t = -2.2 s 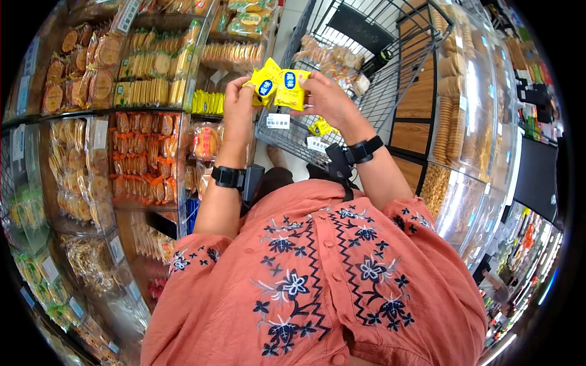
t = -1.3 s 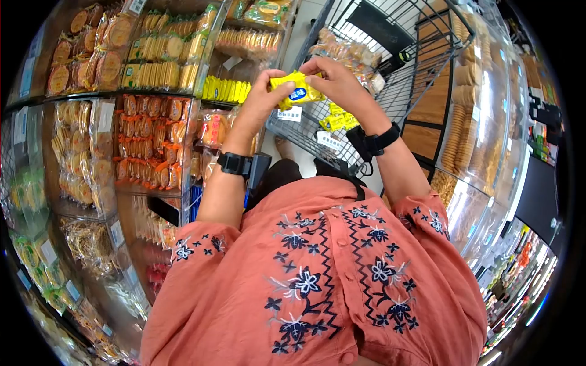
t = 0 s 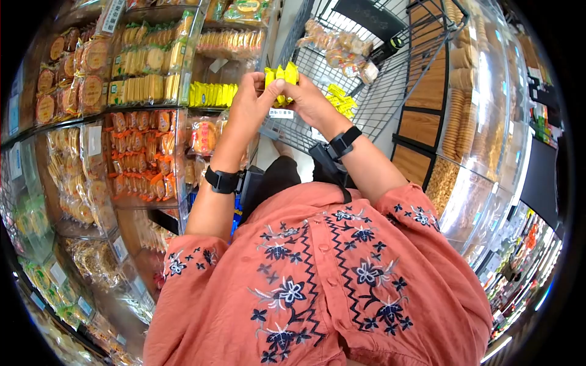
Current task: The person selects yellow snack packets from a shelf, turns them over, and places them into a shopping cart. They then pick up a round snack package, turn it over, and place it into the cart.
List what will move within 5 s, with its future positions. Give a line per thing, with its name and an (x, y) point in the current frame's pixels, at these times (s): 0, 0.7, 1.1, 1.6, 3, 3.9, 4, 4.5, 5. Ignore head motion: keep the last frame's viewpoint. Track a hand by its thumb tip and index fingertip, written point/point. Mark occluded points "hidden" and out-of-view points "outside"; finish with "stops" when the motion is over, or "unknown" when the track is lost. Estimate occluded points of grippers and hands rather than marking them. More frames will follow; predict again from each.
bunch of yellow snack packets: (281, 77) (249, 85) (215, 84) hidden hidden hidden hidden hidden hidden
left hand: (283, 85)/(263, 77) (252, 90)/(230, 81) (220, 89)/(205, 80) (217, 85)/(218, 75) (222, 94)/(222, 73) (275, 56)/(270, 41) (308, 58)/(302, 44) (346, 84)/(350, 76) (340, 89)/(343, 86)
right hand: (276, 81)/(277, 76) (258, 105)/(278, 84) (281, 103)/(288, 91) (294, 101)/(298, 93) (334, 100)/(331, 98) (361, 96)/(355, 95) (363, 97)/(355, 98) (367, 103)/(360, 104) (369, 100)/(362, 100)

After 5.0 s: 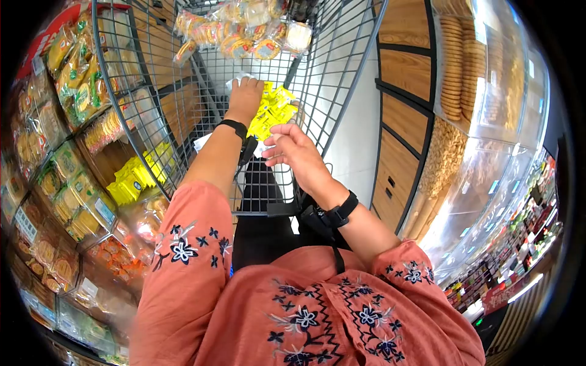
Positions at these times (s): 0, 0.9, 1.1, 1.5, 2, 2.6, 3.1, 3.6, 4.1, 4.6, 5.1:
bunch of yellow snack packets: hidden (264, 124) (283, 116) (286, 117) (285, 124) (237, 159) (195, 201) (138, 207) (124, 192) hidden hidden
left hand: (258, 90)/(262, 82) (238, 117)/(245, 109) (245, 114)/(239, 100) (260, 115)/(257, 100) (245, 115)/(243, 108) (203, 170)/(209, 148) (184, 207)/(178, 185) (139, 216)/(132, 204) (133, 194)/(115, 192) (135, 188)/(113, 183) (136, 181)/(125, 175)
right hand: (277, 134)/(271, 131) (274, 117)/(270, 111) (289, 118)/(290, 109) (292, 120)/(292, 111) (289, 123)/(288, 114) (260, 155)/(253, 140) (190, 205)/(190, 190) (157, 228)/(160, 207) (166, 227)/(168, 206) (172, 223)/(173, 206) (180, 219)/(182, 204)

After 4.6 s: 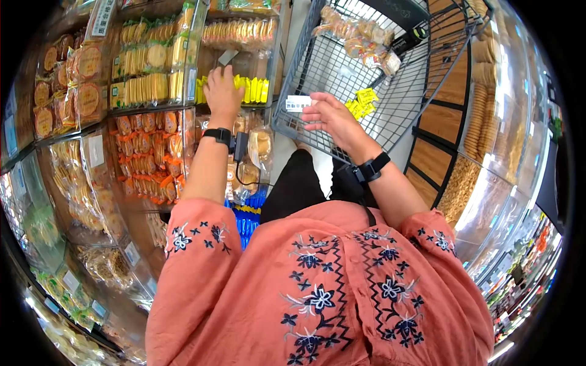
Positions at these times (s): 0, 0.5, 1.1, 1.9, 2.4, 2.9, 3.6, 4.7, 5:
bunch of yellow snack packets: hidden hidden hidden hidden hidden (348, 93) (373, 83) (397, 90) (394, 89)
left hand: (241, 86)/(229, 65) (237, 86)/(231, 74) (238, 86)/(237, 72) (362, 90)/(356, 82) (362, 117)/(357, 101) (353, 96)/(346, 94) (365, 71)/(373, 82) (356, 116)/(347, 110) (355, 89)/(350, 91)
right hand: (315, 103)/(310, 98) (321, 105)/(315, 103) (332, 107)/(327, 107) (405, 98)/(397, 96) (412, 95)/(404, 93) (407, 93)/(399, 92) (388, 84)/(378, 85) (403, 90)/(397, 86) (403, 89)/(396, 86)

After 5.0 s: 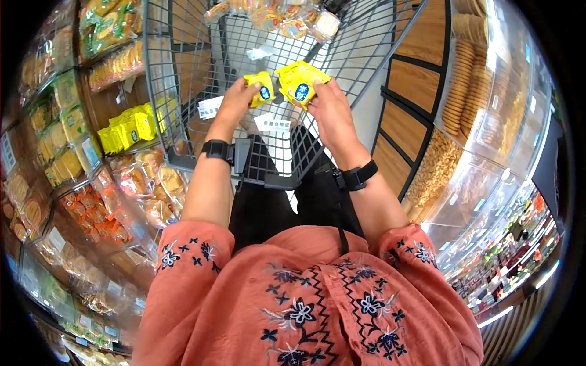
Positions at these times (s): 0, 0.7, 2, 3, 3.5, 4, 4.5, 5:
bunch of yellow snack packets: (302, 83) (264, 107) (301, 108) (224, 109) (274, 101) (334, 86) (334, 93) (254, 158)
left hand: (259, 85)/(258, 85) (257, 94)/(255, 92) (279, 64)/(278, 65) (215, 118)/(206, 102) (246, 81)/(238, 74) (305, 97)/(299, 89) (259, 72)/(254, 64) (216, 205)/(216, 199)
right hand: (316, 82)/(309, 75) (279, 98)/(269, 97) (312, 101)/(304, 94) (247, 95)/(233, 91) (282, 96)/(275, 84) (348, 83)/(333, 74) (351, 87)/(331, 76) (314, 109)/(249, 102)

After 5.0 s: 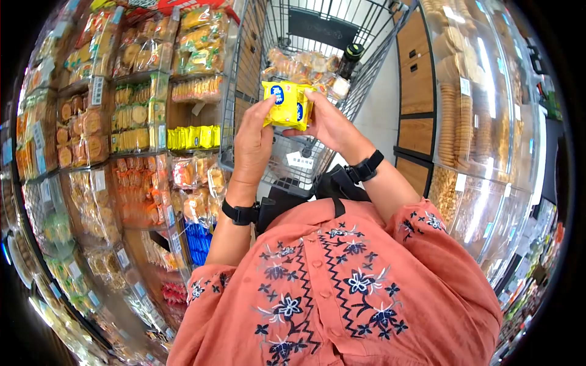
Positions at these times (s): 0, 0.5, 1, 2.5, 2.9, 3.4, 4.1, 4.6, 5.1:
bunch of yellow snack packets: (287, 104) (276, 112) (274, 114) (269, 109) (275, 112) (278, 112) (261, 114) (254, 114) (248, 109)
left hand: (265, 126)/(273, 99) (246, 125)/(251, 105) (256, 109)/(250, 94) (226, 129)/(238, 118) (245, 129)/(256, 119) (256, 125)/(268, 113) (232, 131)/(246, 118) (228, 126)/(240, 113) (221, 118)/(237, 107)
right hand: (309, 89)/(287, 93) (294, 92)/(273, 97) (293, 94)/(273, 95) (311, 86)/(293, 82) (304, 92)/(293, 79) (298, 93)/(290, 83) (298, 87)/(282, 82) (290, 88)/(273, 87) (286, 84)/(269, 86)

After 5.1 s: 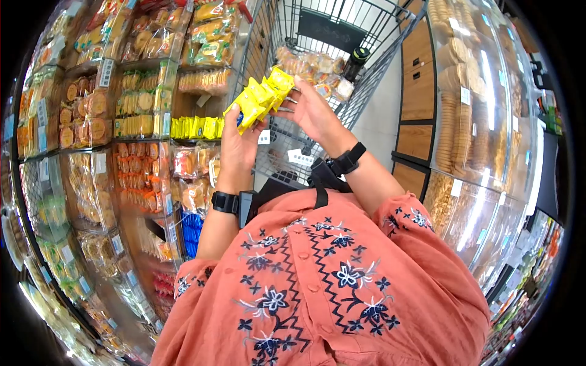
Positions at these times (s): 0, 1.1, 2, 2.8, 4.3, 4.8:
bunch of yellow snack packets: (260, 99) (266, 93) (231, 123) (224, 120) (207, 127) (205, 124)
left hand: (233, 105)/(249, 97) (241, 86)/(244, 72) (229, 124)/(221, 112) (215, 125)/(216, 119) (190, 124)/(191, 113) (205, 129)/(198, 111)
right hand: (298, 78)/(281, 79) (266, 80)/(255, 83) (222, 111)/(221, 117) (221, 104)/(220, 114) (198, 116)/(207, 123) (200, 114)/(206, 123)

